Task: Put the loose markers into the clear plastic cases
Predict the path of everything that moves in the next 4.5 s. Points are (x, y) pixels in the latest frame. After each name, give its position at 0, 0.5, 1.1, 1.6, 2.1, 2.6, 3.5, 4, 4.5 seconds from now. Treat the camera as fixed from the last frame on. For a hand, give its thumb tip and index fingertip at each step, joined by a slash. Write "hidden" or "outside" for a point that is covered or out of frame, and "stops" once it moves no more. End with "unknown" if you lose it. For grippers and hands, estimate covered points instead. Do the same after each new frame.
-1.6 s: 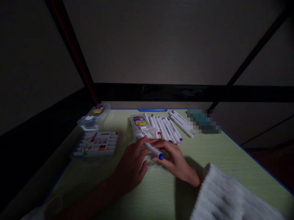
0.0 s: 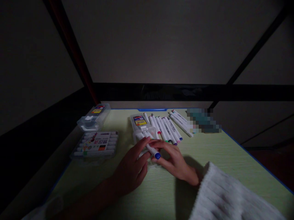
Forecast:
left hand: (144, 161)/(154, 153) (143, 159)/(152, 151) (142, 161)/(151, 154) (143, 159)/(150, 155) (143, 158)/(148, 157) (143, 158)/(148, 158) stops
right hand: (152, 159)/(149, 148) (155, 157)/(149, 149) (153, 158)/(148, 150) (151, 159)/(147, 150) (150, 161)/(146, 151) (149, 161)/(145, 152) stops

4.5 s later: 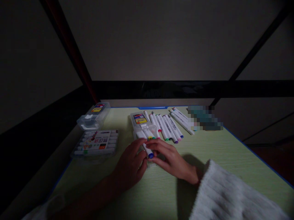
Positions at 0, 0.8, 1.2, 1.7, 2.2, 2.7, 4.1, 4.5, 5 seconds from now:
white marker with blue cap: (147, 149) (147, 149) (147, 149) (147, 150) (147, 149) (148, 147) (147, 144) stops
left hand: (143, 157)/(148, 158) (143, 157)/(148, 158) (143, 157)/(148, 158) (144, 157)/(148, 158) (143, 157)/(147, 159) (144, 157)/(150, 156) (144, 157)/(151, 153) stops
right hand: (149, 160)/(145, 151) (150, 161)/(146, 152) (150, 161)/(146, 152) (150, 161)/(146, 152) (149, 161)/(145, 152) (150, 158)/(147, 148) (153, 154)/(148, 150) stops

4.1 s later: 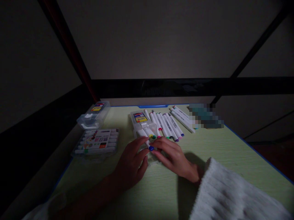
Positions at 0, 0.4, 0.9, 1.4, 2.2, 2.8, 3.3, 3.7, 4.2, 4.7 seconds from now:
white marker with blue cap: (147, 143) (146, 142) (146, 142) (146, 142) (145, 142) (144, 140) stops
right hand: (154, 153)/(148, 149) (153, 152)/(147, 147) (152, 152)/(146, 149) (152, 152)/(146, 148) (153, 152)/(145, 149) (152, 152)/(143, 146) (152, 152)/(143, 145) (153, 152)/(143, 144) (152, 152)/(143, 143) (152, 152)/(142, 142)

